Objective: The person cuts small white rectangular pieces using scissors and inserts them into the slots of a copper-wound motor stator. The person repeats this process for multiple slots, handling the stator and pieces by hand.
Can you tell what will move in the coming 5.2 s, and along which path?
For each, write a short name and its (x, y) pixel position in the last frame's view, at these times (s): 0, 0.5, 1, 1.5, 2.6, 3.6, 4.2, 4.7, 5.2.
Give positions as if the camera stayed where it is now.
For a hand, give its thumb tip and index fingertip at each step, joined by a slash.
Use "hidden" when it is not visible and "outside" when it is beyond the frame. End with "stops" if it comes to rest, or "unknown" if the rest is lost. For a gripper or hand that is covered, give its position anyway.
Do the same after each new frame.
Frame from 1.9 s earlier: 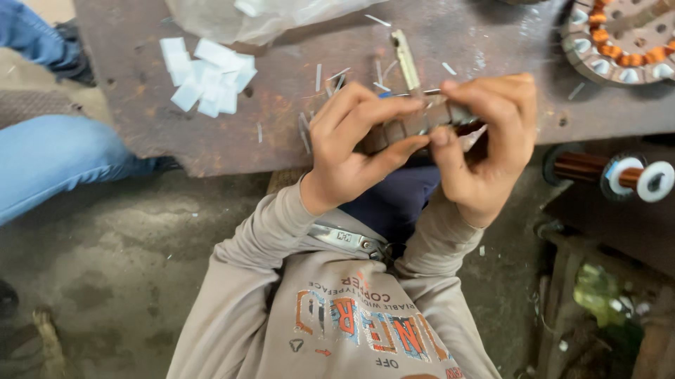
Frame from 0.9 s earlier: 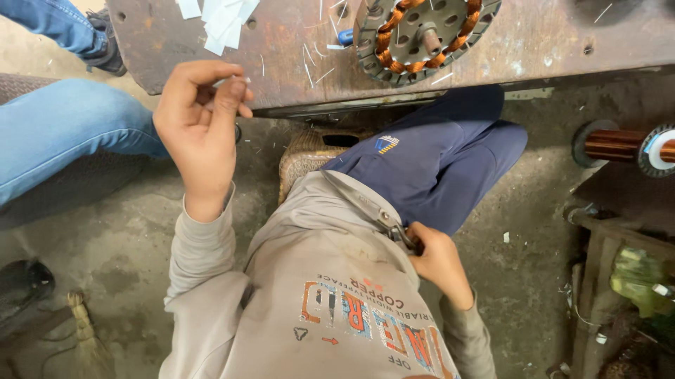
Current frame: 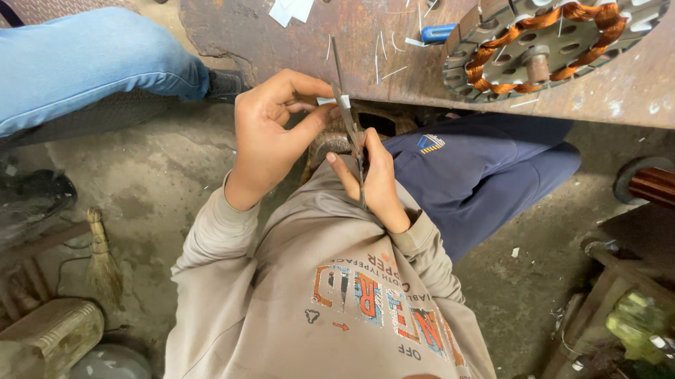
large metal scissors: (352, 132) (352, 140) (358, 134) (354, 145) (358, 148) (348, 154) (353, 153) (359, 154) (360, 154)
small white rectangular piece: (331, 101) (331, 104) (333, 93) (336, 67) (383, 67) (353, 67) (361, 43) (373, 71) (372, 76)
left hand: (328, 110)/(328, 92) (337, 114)/(330, 95) (340, 105)/(331, 73) (338, 77)/(331, 54) (377, 74)/(375, 54) (371, 74)/(356, 50) (357, 50)/(351, 26) (366, 75)/(362, 53) (364, 77)/(360, 54)
right hand: (327, 158)/(357, 154) (345, 154)/(359, 155) (336, 160)/(358, 157) (336, 171)/(349, 159) (342, 163)/(358, 170) (336, 186)/(358, 186) (334, 175)/(351, 174) (339, 172)/(357, 177) (342, 170)/(357, 177)

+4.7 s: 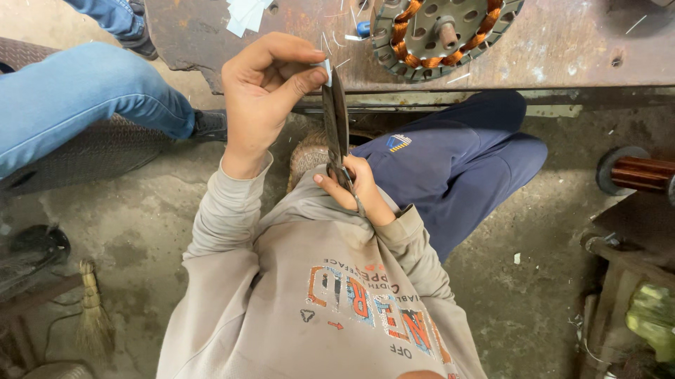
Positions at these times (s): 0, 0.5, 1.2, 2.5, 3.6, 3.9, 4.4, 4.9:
copper-wound motor stator with shaft: (446, 22) (446, 22) (446, 22) (446, 22) outside (449, 20) (453, 59) (458, 86)
large metal scissors: (337, 163) (339, 164) (384, 217) stops
small white rectangular piece: (326, 72) (326, 76) (397, 138) (365, 139) outside (421, 11) (434, 54) (446, 93)
left hand: (321, 76)/(313, 57) (319, 77)/(312, 58) (381, 143)/(385, 132) (359, 136)/(345, 129) (411, 36)/outside (419, 30)/outside (433, 66)/(412, 25) (440, 112)/(429, 78)
right hand: (318, 178)/(336, 182) (321, 176)/(336, 182) (414, 212)/(424, 194) (367, 149)/(370, 130) (430, 5)/outside (429, 7)/outside (444, 63)/(461, 20) (439, 111)/(470, 99)

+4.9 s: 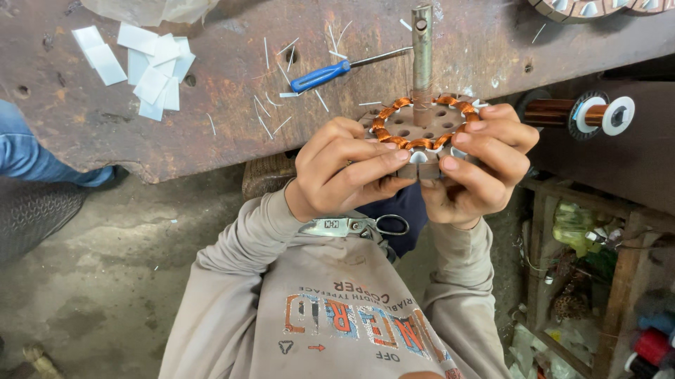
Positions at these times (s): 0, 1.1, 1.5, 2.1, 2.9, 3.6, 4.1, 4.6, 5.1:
copper-wound motor stator with shaft: (424, 133) (406, 82) stops
large metal scissors: (356, 225) (364, 231) (364, 210) (298, 171) (317, 176) (306, 183) (307, 190) (302, 189) (308, 191)
small white rectangular piece: hidden (170, 106) (178, 153) (260, 161) (260, 165) (261, 139) (288, 145) (258, 155) (259, 142)
left hand: (415, 172)/(402, 151) (162, 100)/(135, 98) (183, 150)/(168, 141) (262, 169)/(252, 156) (270, 174)/(254, 156) (268, 144)/(248, 123) (290, 152)/(273, 133) (275, 159)/(255, 133) (274, 146)/(256, 129)
right hand: (415, 175)/(445, 161) (388, 264)/(385, 242) (377, 243)/(389, 231) (284, 218)/(312, 195) (299, 200)/(315, 197) (298, 221)/(305, 205) (299, 216)/(312, 213) (296, 216)/(306, 211) (297, 222)/(311, 213)

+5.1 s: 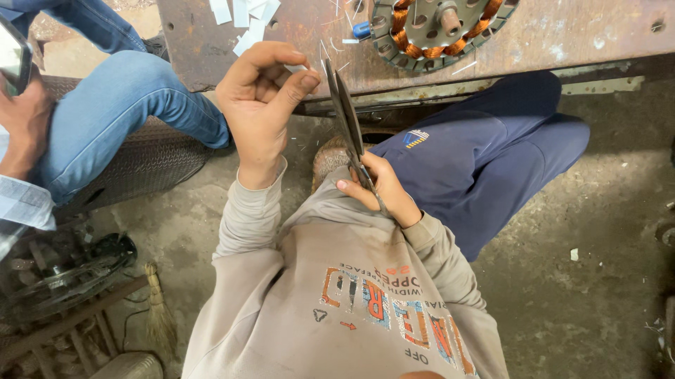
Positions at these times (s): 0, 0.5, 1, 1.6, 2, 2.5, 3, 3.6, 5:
large metal scissors: (355, 158) (352, 160) (354, 159) (355, 153) (392, 179) (371, 173) (370, 165) (405, 211) (405, 211)
small white rectangular piece: (298, 68) (304, 65) (328, 82) (308, 75) (315, 94) (319, 119) (307, 108) (379, 129) (506, 126)
left hand: (311, 76)/(297, 56) (303, 76)/(291, 53) (328, 87)/(318, 64) (306, 84)/(295, 59) (308, 99)/(301, 76) (313, 120)/(304, 99) (298, 115)/(290, 93) (365, 134)/(364, 123) (418, 154)/(423, 140)
right hand: (339, 185)/(354, 180) (337, 189)/(348, 179) (338, 184)/(353, 180) (349, 179)/(374, 182) (383, 226)/(402, 212) (342, 205)/(387, 188) (348, 195)/(391, 189) (421, 192)/(429, 176) (466, 162)/(469, 160)

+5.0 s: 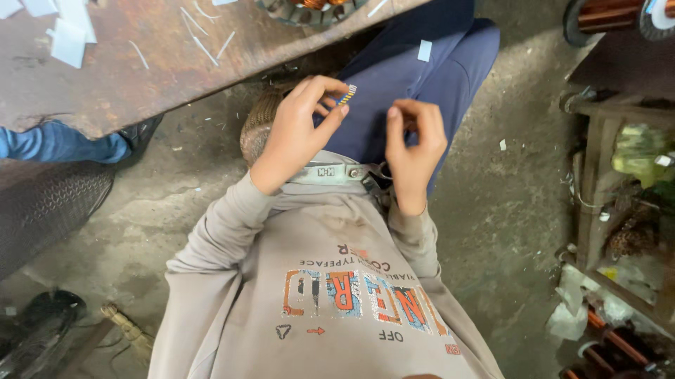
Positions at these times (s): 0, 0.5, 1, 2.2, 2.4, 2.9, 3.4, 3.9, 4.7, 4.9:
copper-wound motor stator with shaft: (313, 5) (313, 5) (313, 5) outside outside outside outside outside outside outside
small white rectangular piece: (425, 51) (404, 72) (376, 110) outside outside outside outside outside hidden hidden
left hand: (344, 106)/(345, 90) (366, 111)/(366, 91) (366, 116)/(367, 105) (283, 5)/outside outside outside outside (391, 41)/outside outside (74, 12)/outside
right hand: (395, 101)/(398, 98) (405, 73)/(409, 68) (382, 115)/(384, 106) outside outside outside outside (400, 6)/outside unknown

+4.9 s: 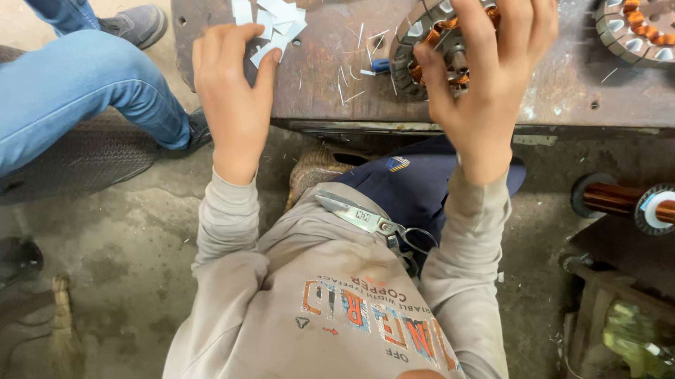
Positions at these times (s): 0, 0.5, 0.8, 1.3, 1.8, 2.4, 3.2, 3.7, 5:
large metal scissors: (385, 226) (388, 232) (382, 230) (340, 162) (339, 163) (343, 162) (338, 167) stops
small white rectangular piece: (262, 56) (293, 66) (290, 104) (318, 124) (320, 126) (317, 121) (323, 83) (321, 81) (311, 80)
left hand: (276, 54)/(261, 35) (296, 68)/(293, 62) (305, 105)/(297, 86) (312, 129)/(309, 113) (321, 132)/(317, 117) (322, 130)/(315, 108) (322, 88)/(312, 71) stops
right hand: (428, 63)/(451, 29) (403, 275)/(410, 254) (398, 261)/(406, 253) (323, 214)/(346, 185) (325, 183)/(343, 183) (323, 185)/(339, 181) (324, 197)/(331, 178) (320, 191)/(339, 188) (318, 189)/(331, 177)

